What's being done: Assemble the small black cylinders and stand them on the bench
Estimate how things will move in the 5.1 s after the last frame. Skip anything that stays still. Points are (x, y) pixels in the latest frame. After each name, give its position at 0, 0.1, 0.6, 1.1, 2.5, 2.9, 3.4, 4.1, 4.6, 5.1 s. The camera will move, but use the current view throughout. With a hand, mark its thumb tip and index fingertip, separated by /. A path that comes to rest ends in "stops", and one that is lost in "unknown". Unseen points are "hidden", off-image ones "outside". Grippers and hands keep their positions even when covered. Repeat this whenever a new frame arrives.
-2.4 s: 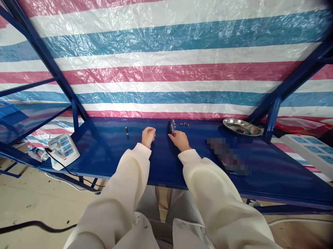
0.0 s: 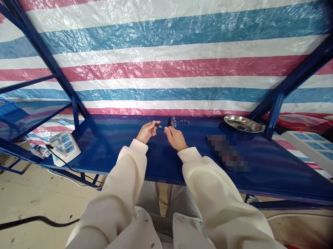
small black cylinder: (158, 125) (161, 126) (161, 126) (160, 128) hidden hidden hidden (166, 130) stops
left hand: (156, 120)/(160, 123) (160, 124)/(164, 125) (160, 124)/(160, 126) (161, 125)/(158, 129) (170, 134)/(168, 133) (168, 134)/(167, 129) (167, 133)/(171, 127) (165, 131)/(166, 130) (164, 129)/(166, 128) (168, 130)/(169, 131)
right hand: (165, 129)/(164, 134) (166, 128)/(163, 132) (168, 127)/(165, 132) (164, 131)/(162, 128) (173, 134)/(174, 134) (174, 136)/(176, 135) (174, 136)/(175, 135) (175, 136)/(174, 137) (174, 137)/(174, 137) (171, 136)/(172, 137)

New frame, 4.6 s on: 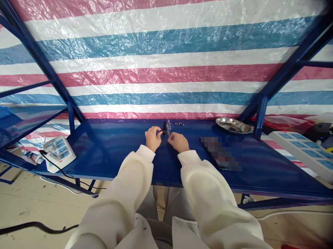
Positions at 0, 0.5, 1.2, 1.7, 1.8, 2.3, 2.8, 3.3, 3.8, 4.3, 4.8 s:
small black cylinder: (161, 131) (162, 133) (160, 133) (127, 130) stops
small black cylinder: hidden hidden hidden hidden hidden hidden hidden hidden (161, 132) (153, 134) (154, 135)
left hand: (160, 132)/(161, 131) (164, 133)/(165, 134) (162, 133)/(160, 130) (129, 132)/(128, 131) (128, 133)/(129, 132) (129, 134)/(129, 133) (131, 134)/(128, 130) (162, 143)/(163, 131) (160, 134)/(162, 134) (155, 135)/(155, 133) (158, 135)/(158, 133)
right hand: (170, 139)/(170, 140) (167, 138)/(168, 139) (163, 136)/(162, 136) (164, 135)/(162, 135) (164, 135)/(162, 135) (167, 133)/(165, 133) (170, 132)/(168, 132) (169, 135)/(171, 134) (168, 135)/(170, 135) (165, 138)/(166, 139) (165, 139)/(165, 140)

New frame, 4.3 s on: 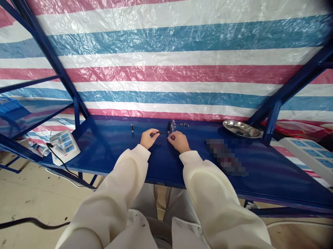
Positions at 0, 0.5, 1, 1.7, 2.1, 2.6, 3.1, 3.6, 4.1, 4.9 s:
small black cylinder: (157, 133) (158, 134) (160, 136) (161, 136) (149, 124) (139, 126) (137, 127) stops
left hand: (158, 134)/(159, 132) (162, 134)/(162, 132) (163, 137)/(162, 136) (163, 136)/(163, 136) (148, 122)/(148, 122) (139, 125)/(139, 125) (136, 126)/(137, 126) (135, 126)/(135, 126) (138, 126)/(137, 122) (168, 134)/(171, 125)
right hand: (169, 137)/(170, 139) (169, 138)/(169, 139) (164, 139)/(166, 142) (164, 139)/(166, 141) (164, 138)/(162, 137) (163, 138)/(162, 139) (163, 138)/(162, 139) (164, 138)/(162, 139) (169, 135)/(167, 136) (173, 133)/(175, 134)

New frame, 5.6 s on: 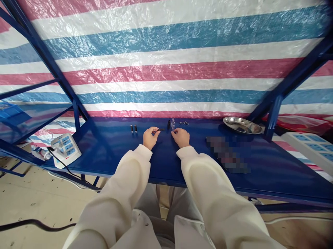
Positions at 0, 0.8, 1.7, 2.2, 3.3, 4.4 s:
small black cylinder: (157, 131) (160, 131) (161, 134) (158, 130) (139, 129) (139, 128)
left hand: (159, 132)/(159, 130) (161, 132)/(162, 130) (163, 133)/(163, 132) (156, 126)/(156, 128) (138, 125)/(138, 125) (167, 132)/(170, 122)
right hand: (172, 132)/(173, 133) (170, 136)/(169, 137) (166, 136)/(166, 137) (165, 136)/(164, 133) (166, 136)/(165, 135) (171, 135)/(171, 130)

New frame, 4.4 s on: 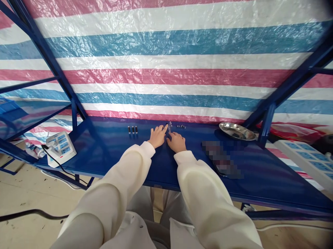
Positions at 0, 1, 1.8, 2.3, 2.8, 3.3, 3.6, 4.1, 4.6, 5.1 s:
small black cylinder: hidden (157, 134) (157, 130) (161, 133) (159, 131) (158, 131) (143, 129) (140, 130) stops
left hand: (164, 135)/(168, 125) (159, 134)/(159, 134) (156, 131)/(155, 130) (161, 133)/(159, 132) (159, 133)/(157, 131) (158, 129)/(158, 128) (144, 127)/(144, 126) (140, 128)/(140, 127) (140, 128)/(140, 127) (153, 121)/(154, 119)
right hand: (168, 138)/(168, 133) (165, 136)/(167, 130) (168, 128)/(166, 130) (164, 135)/(164, 125) (162, 140)/(163, 124) (164, 138)/(164, 125) (165, 138)/(160, 129) (164, 138)/(159, 129) (164, 138)/(160, 129) (166, 137)/(162, 131)

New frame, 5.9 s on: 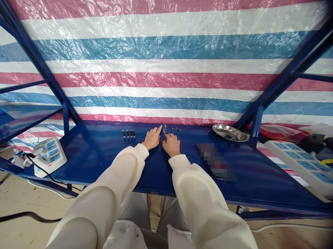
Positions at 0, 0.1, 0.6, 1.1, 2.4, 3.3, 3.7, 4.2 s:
small black cylinder: hidden hidden (160, 132) (152, 137) (152, 133) (154, 134) (155, 137) (157, 136)
left hand: (159, 136)/(162, 126) (160, 135)/(163, 126) (159, 133)/(159, 133) (153, 137)/(154, 137) (151, 134)/(151, 132) (153, 133)/(152, 133) (158, 138)/(156, 137) (158, 137)/(158, 136)
right hand: (166, 141)/(163, 135) (166, 141)/(163, 135) (164, 140)/(163, 134) (161, 136)/(162, 132) (168, 130)/(166, 131) (167, 130)/(166, 132) (164, 132)/(162, 133) (164, 134)/(160, 135)

